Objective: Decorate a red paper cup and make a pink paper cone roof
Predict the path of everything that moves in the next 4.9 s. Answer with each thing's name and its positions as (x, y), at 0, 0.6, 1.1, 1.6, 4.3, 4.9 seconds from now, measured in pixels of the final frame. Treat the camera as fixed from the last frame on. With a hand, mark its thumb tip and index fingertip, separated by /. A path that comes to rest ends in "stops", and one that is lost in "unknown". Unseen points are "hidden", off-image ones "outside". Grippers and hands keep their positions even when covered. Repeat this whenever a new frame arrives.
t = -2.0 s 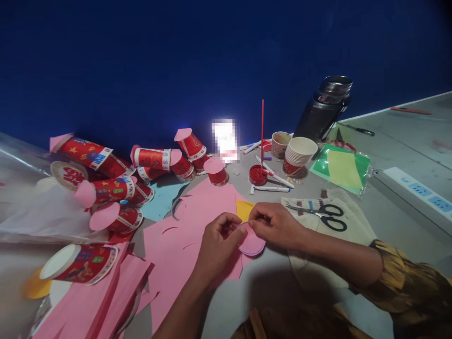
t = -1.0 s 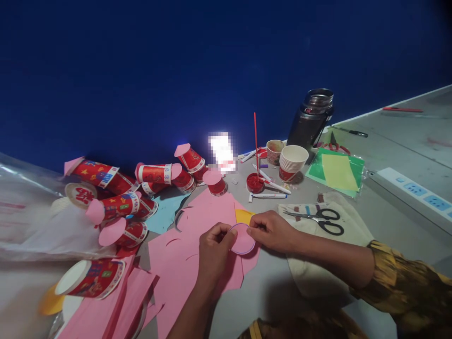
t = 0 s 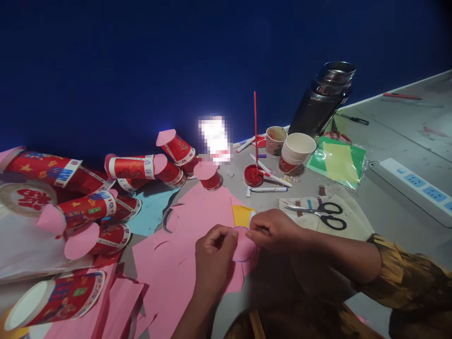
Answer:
pink paper cone: (242, 244) (242, 236) (243, 238) (242, 235) (237, 231) (239, 230)
left hand: (236, 233)/(236, 243) (230, 230)/(235, 227) (239, 235)/(235, 250) (233, 234)/(235, 249) unknown
right hand: (247, 234)/(259, 239) (249, 227)/(263, 234) (248, 229)/(264, 237) (249, 227)/(264, 236) (241, 232)/(250, 229) (247, 225)/(254, 228)

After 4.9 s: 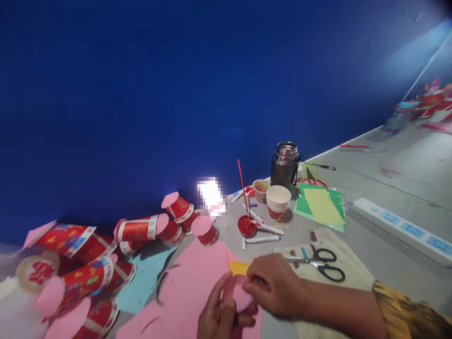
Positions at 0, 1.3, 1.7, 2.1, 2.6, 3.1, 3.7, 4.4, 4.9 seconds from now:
pink paper cone: (238, 293) (235, 296) (241, 297) (210, 279) (216, 286) (218, 286) (214, 283) (243, 283) (244, 324)
white and blue glue tube: (243, 281) (243, 281) (243, 281) (243, 281) (249, 286) (252, 244) (250, 261) stops
left hand: (231, 291)/(230, 275) (227, 294)/(215, 277) (242, 302)/(228, 276) (208, 284)/(196, 269) (214, 283)/(208, 272) (212, 285)/(206, 273) (211, 288)/(202, 271) (224, 288)/(229, 281) (239, 299)/(241, 281)
right hand: (244, 284)/(253, 289) (244, 277)/(250, 291) (242, 292)/(255, 295) (255, 256)/(253, 261) (257, 283)/(247, 285) (253, 244)/(255, 235) (255, 263)/(253, 257) (249, 274)/(253, 281) (245, 290)/(249, 293)

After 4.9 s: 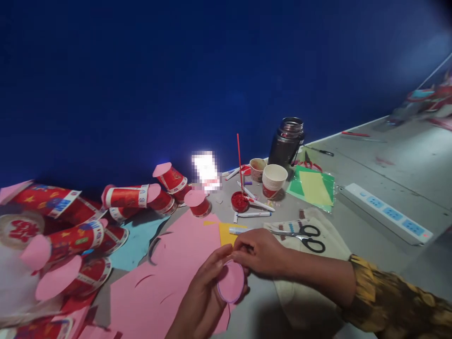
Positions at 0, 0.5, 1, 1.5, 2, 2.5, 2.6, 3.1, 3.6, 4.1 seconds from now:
pink paper cone: (231, 282) (217, 270) (215, 271) (204, 270) (213, 266) (209, 268) (209, 266) (217, 264) (225, 270) (227, 267)
white and blue glue tube: (239, 231) (239, 231) (239, 231) (239, 231) (239, 231) (243, 234) (242, 233) (234, 252) (234, 258) (234, 254)
left hand: (227, 262)/(231, 248) (216, 269)/(212, 247) (212, 277)/(210, 248) (204, 264)/(201, 247) (213, 267)/(215, 252) (210, 255)/(207, 254) (211, 256)/(209, 249) (215, 259)/(214, 241) (226, 260)/(215, 239) (223, 260)/(212, 238)
right hand: (233, 256)/(237, 258) (238, 250)/(244, 258) (239, 258)/(243, 262) (238, 261)/(243, 266) (238, 252)/(242, 257) (247, 237)/(249, 231) (246, 237)/(249, 232) (235, 257)/(239, 254) (234, 264)/(243, 262) (234, 257)/(245, 255)

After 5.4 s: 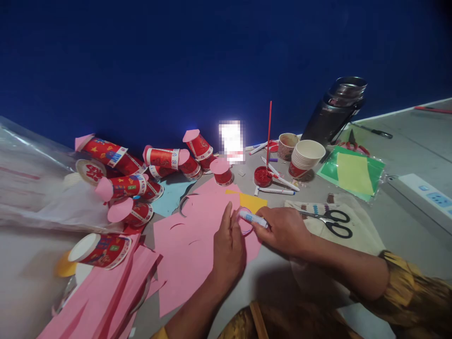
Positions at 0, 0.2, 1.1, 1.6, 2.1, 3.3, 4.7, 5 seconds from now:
left hand: (237, 222)/(229, 204) (237, 219)/(224, 201) (235, 218)/(220, 200) (234, 218)/(217, 197) (234, 218)/(218, 199) (238, 217)/(242, 221) stops

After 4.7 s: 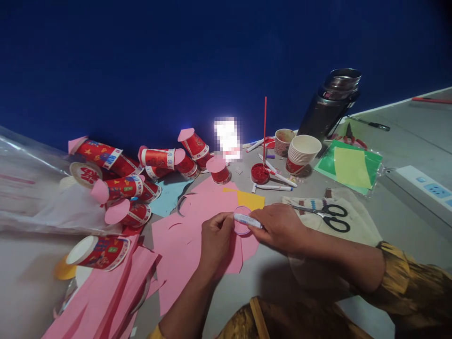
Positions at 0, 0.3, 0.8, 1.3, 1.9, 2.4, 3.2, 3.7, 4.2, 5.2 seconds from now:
pink paper cone: (242, 221) (243, 219) (242, 223) (242, 223) (242, 219) (242, 218) (237, 218) (232, 220) stops
white and blue glue tube: (247, 220) (249, 217) (247, 221) (247, 221) (248, 217) (248, 216) (256, 202) (256, 202) (255, 202) (267, 208)
red patterned paper cup: (101, 252) (101, 252) (101, 252) (101, 252) (101, 252) (101, 252) (101, 252) (99, 254) (101, 257) (238, 236)
left hand: (234, 216)/(239, 222) (234, 215)/(240, 221) (233, 217)/(237, 224) (233, 216)/(236, 223) (235, 216)/(238, 222) (234, 219)/(237, 227) (224, 215)/(226, 223) (125, 238)/(76, 239) (105, 246)/(85, 252) (246, 236)/(243, 218)
right hand: (248, 225)/(253, 220) (248, 220)/(255, 217) (248, 226)/(251, 220) (248, 226)/(252, 222) (248, 222)/(253, 217) (249, 220)/(254, 217) (253, 204)/(261, 207) (253, 205)/(257, 202) (251, 208)/(256, 203) (264, 207)/(263, 204)

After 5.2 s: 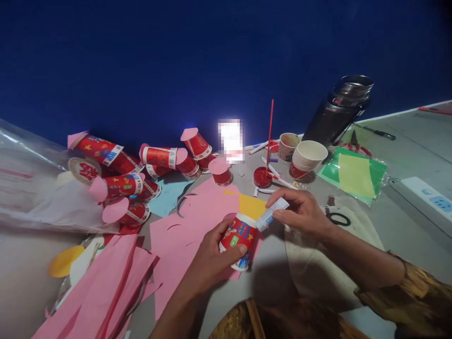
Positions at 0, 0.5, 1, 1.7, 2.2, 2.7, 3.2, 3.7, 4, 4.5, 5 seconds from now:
white and blue glue tube: (271, 215) (271, 219) (273, 218) (272, 209) (271, 206) (270, 217) (271, 217) (274, 217) (275, 225) (276, 222) (277, 210)
red patterned paper cup: (239, 241) (243, 246) (250, 251) (237, 238) (232, 233) (237, 238) (248, 243) (252, 250) (250, 249) (254, 252) (257, 253)
left hand: (249, 243)/(245, 223) (251, 256)/(248, 232) (252, 270)/(257, 234) (241, 247)/(240, 216) (241, 240)/(233, 215) (244, 240)/(238, 219) (246, 251)/(250, 223) (249, 259)/(256, 230) (247, 260)/(252, 232) (250, 260)/(261, 232) (250, 255)/(261, 230)
right hand: (268, 214)/(266, 210) (270, 220)/(263, 216) (269, 220)/(265, 216) (264, 202)/(268, 208) (270, 202)/(268, 202) (268, 218)/(265, 217) (269, 217)/(266, 216) (269, 217)/(269, 219) (269, 224)/(270, 225) (272, 221)/(272, 222) (269, 201)/(277, 209)

